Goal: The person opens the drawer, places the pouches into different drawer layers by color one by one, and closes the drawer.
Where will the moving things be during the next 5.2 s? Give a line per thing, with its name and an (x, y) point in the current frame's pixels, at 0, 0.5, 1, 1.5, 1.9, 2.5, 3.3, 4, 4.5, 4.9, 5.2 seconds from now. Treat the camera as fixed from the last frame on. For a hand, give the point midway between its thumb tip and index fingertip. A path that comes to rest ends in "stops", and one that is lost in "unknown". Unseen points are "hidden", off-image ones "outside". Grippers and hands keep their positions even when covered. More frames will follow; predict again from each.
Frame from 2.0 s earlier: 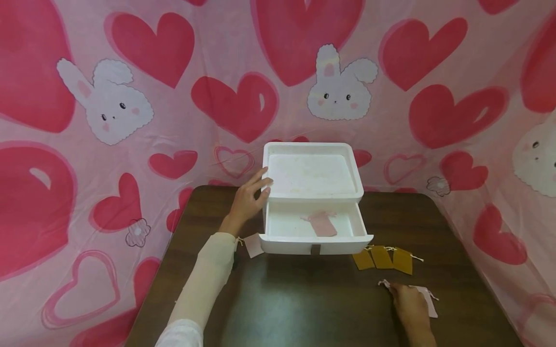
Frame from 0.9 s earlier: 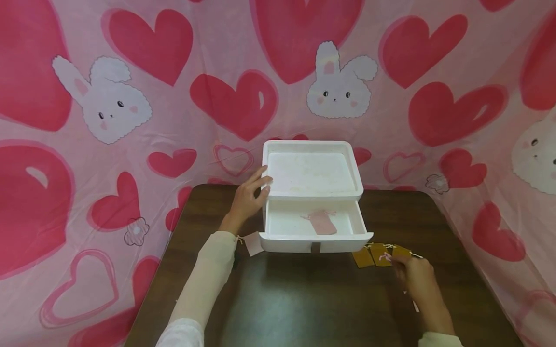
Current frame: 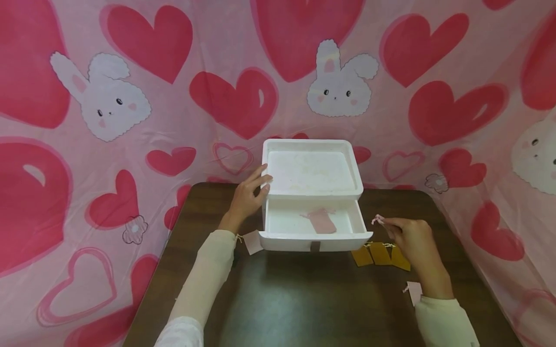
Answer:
pink drawstring pouch: (382, 223) (370, 212) (357, 211) (344, 209) (337, 207) (326, 225) stops
right hand: (386, 225) (374, 215) (356, 210) (342, 205) (335, 202) (331, 203) (335, 198) (347, 203) (355, 204) (363, 209) (372, 212)

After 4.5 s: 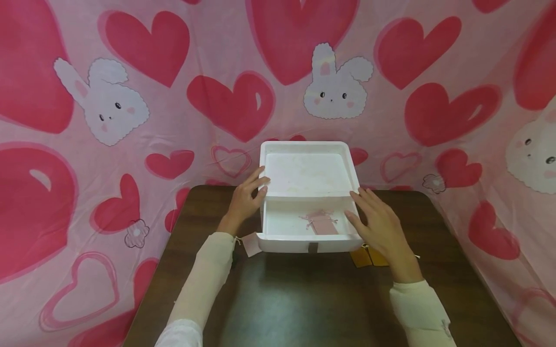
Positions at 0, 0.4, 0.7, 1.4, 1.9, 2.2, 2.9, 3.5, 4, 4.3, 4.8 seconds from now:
right hand: (351, 205) (359, 209) (368, 212) (376, 222) (382, 229) (387, 235) (401, 246) (410, 255) (414, 265) stops

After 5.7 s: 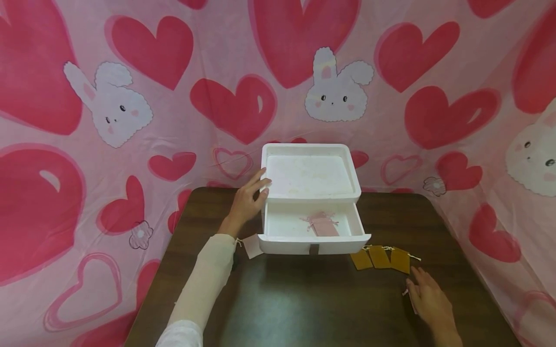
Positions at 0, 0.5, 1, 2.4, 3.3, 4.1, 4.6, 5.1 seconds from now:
pink drawstring pouch: (413, 303) hidden hidden (414, 297) (416, 295) (418, 294) (421, 284) (420, 260)
right hand: (414, 278) (413, 283) (413, 289) (420, 303) (418, 307) (423, 301) (430, 291) (427, 265)

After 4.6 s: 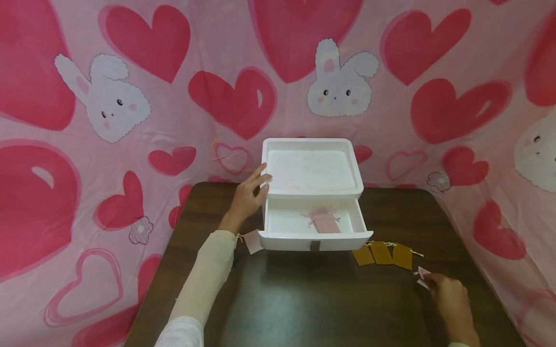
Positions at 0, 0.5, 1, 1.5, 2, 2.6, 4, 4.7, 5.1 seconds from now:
pink drawstring pouch: (424, 279) (423, 255) (412, 228) (386, 213) (370, 206) (350, 205) (332, 221) stops
right hand: (433, 285) (430, 260) (416, 230) (390, 214) (372, 209) (349, 211) (339, 216) (348, 213) (354, 208)

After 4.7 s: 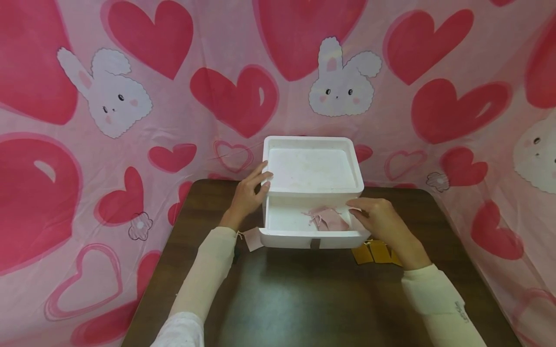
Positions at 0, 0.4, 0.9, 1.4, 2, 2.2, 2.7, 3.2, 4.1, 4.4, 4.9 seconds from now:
right hand: (349, 212) (355, 207) (367, 200) (386, 200) (387, 211) (384, 216) (378, 226) (373, 231) (368, 241) (368, 240) (377, 235)

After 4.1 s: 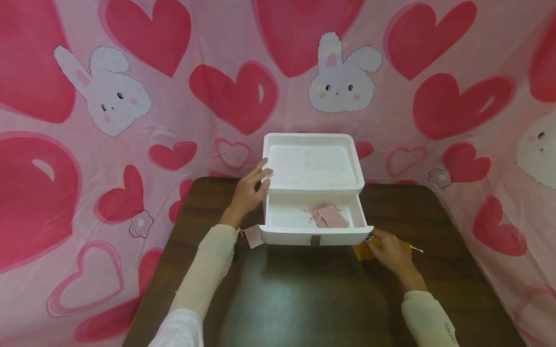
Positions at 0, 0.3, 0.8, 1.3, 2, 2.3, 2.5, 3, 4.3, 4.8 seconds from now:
white plastic drawer with brown tab: (315, 223) (315, 223) (315, 223) (315, 223) (315, 223) (315, 223) (315, 223) (315, 221) (314, 214) (313, 206)
right hand: (369, 239) (369, 238) (377, 233) (357, 240) (349, 245) (329, 248) (317, 253) (312, 249) (307, 231) (306, 215)

